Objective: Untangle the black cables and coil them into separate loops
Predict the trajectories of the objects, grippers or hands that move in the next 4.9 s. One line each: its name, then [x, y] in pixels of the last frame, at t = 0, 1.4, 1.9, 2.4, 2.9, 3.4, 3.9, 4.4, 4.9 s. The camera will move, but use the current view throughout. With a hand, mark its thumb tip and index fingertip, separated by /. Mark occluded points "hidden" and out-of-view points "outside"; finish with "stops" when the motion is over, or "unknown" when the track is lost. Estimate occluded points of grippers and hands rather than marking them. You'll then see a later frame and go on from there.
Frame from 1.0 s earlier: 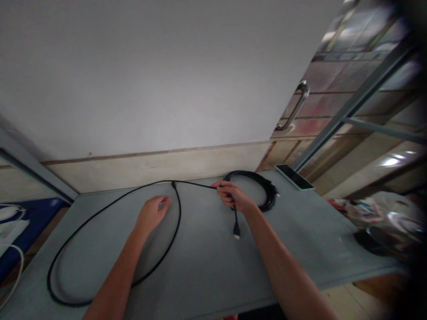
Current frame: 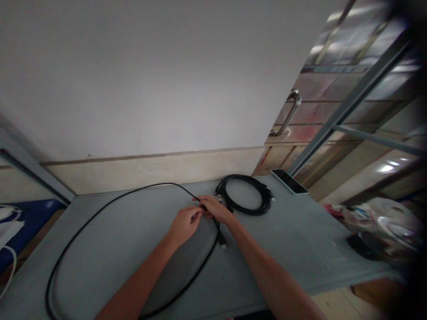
black HDMI cable: [133, 247] [124, 248] [123, 248] [121, 252] [121, 251] [121, 250] [121, 249] [120, 252] [118, 254]
left hand: [202, 214]/[208, 213] [187, 204]/[189, 205] [182, 202]/[183, 205] [188, 204]/[191, 201] [192, 208]/[188, 217] [190, 208]/[189, 220] [186, 201]/[188, 210] [189, 205]/[191, 206] [181, 201]/[184, 202]
right hand: [198, 204]/[194, 205] [204, 191]/[203, 191] [206, 187]/[205, 188] [195, 198]/[193, 203] [194, 211]/[190, 212] [193, 212]/[190, 217] [192, 205]/[191, 204] [191, 203]/[192, 206] [198, 196]/[199, 198]

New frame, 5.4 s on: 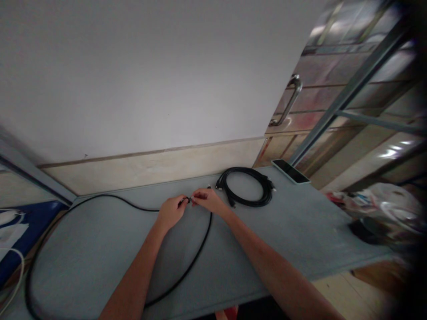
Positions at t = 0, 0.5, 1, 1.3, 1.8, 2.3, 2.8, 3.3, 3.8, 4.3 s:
black HDMI cable: [123, 252] [122, 252] [122, 254] [122, 253] [122, 253] [121, 255] [127, 251] [129, 253] [146, 242] [152, 234]
left hand: [187, 200]/[190, 202] [188, 201]/[190, 202] [189, 203]/[191, 205] [189, 200]/[193, 200] [192, 202]/[195, 199] [192, 201]/[194, 196] [178, 195]/[179, 195] [172, 192]/[174, 192] [165, 189]/[166, 190] [173, 191]/[175, 189]
right hand: [192, 200]/[192, 200] [192, 198]/[193, 202] [191, 200]/[192, 205] [191, 198]/[192, 202] [196, 201]/[198, 201] [192, 199]/[194, 201] [223, 171]/[222, 176] [207, 187]/[207, 192] [243, 165]/[241, 171] [212, 177]/[209, 181]

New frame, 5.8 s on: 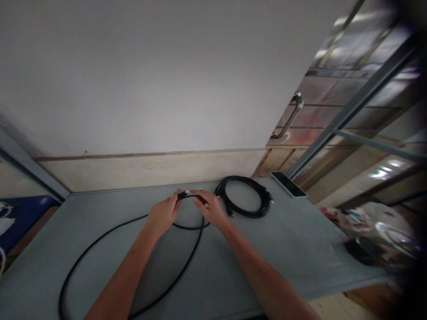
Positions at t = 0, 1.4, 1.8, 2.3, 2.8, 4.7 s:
black HDMI cable: [143, 249] [193, 236] [194, 241] [192, 248] [193, 225] [184, 224]
left hand: [180, 202]/[181, 190] [174, 197]/[177, 201] [172, 199]/[176, 204] [180, 206]/[180, 213] [173, 197]/[174, 204] [172, 200]/[174, 203]

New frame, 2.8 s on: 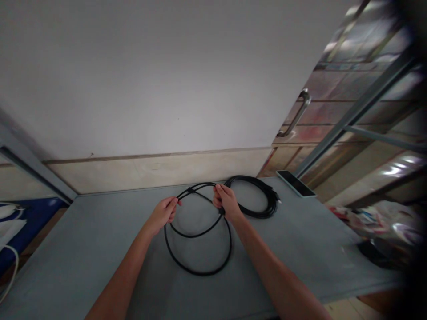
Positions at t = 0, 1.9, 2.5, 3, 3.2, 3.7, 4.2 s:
black HDMI cable: [198, 226] [190, 225] [194, 227] [196, 218] [195, 219] [191, 216] [188, 219]
left hand: [177, 198]/[179, 204] [176, 201]/[178, 204] [179, 203]/[181, 209] [174, 201]/[173, 198] [174, 206]/[163, 208] [169, 199]/[169, 201] [166, 198]/[169, 196]
right hand: [216, 185]/[215, 191] [200, 198]/[197, 200] [204, 195]/[202, 199] [209, 191]/[207, 197] [210, 191]/[209, 197] [204, 193]/[209, 204] [203, 202]/[201, 208]

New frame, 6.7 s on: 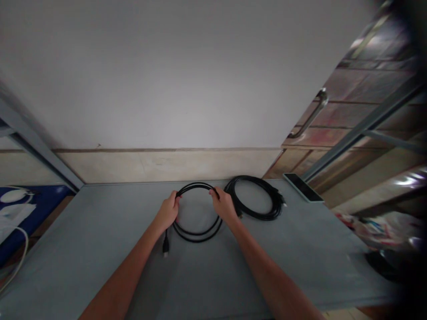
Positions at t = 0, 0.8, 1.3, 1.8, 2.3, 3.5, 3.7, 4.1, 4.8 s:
black HDMI cable: [196, 213] [196, 213] [194, 203] [188, 210] [187, 211] [150, 201] stops
black HDMI cable: [256, 196] [256, 196] [256, 196] [256, 196] [256, 196] [256, 196] [256, 196] [253, 196] [262, 185]
left hand: [179, 197]/[183, 197] [180, 196]/[173, 205] [176, 194]/[177, 186] [168, 197]/[172, 190] [167, 202]/[164, 204] [119, 190]/[120, 192] [114, 190]/[115, 193] [180, 195]/[181, 201] [204, 206]/[207, 210]
right hand: [212, 190]/[210, 194] [211, 192]/[217, 199] [214, 189]/[212, 181] [206, 199]/[202, 192] [208, 205]/[208, 200] [173, 203]/[173, 194] [201, 196]/[198, 193] [260, 184]/[261, 180] [274, 164]/[272, 166]

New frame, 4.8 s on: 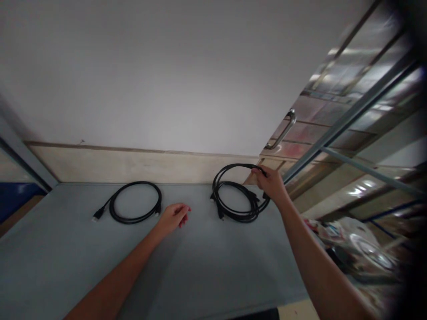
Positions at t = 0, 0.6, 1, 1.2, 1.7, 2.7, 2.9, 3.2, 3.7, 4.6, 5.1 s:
black HDMI cable: [242, 188] [193, 211] [190, 219] [194, 229] [194, 228] [190, 224] [183, 234] [187, 224] [190, 213] [189, 234] [184, 220]
left hand: [188, 207]/[191, 211] [171, 195]/[173, 194] [173, 198]/[176, 191] [177, 200]/[181, 194] [158, 206]/[162, 201] [174, 199]/[178, 192] [178, 200]/[181, 196] [163, 190]/[166, 189] [142, 184]/[145, 182] [174, 198]/[176, 193] [150, 186]/[153, 184]
right hand: [252, 169]/[251, 171] [203, 188]/[202, 189] [197, 193]/[193, 183] [194, 198]/[188, 192] [203, 202]/[196, 199] [203, 195]/[197, 192] [193, 200]/[187, 196] [205, 192]/[200, 190] [215, 185]/[211, 183] [192, 197]/[186, 194] [207, 190]/[203, 189]

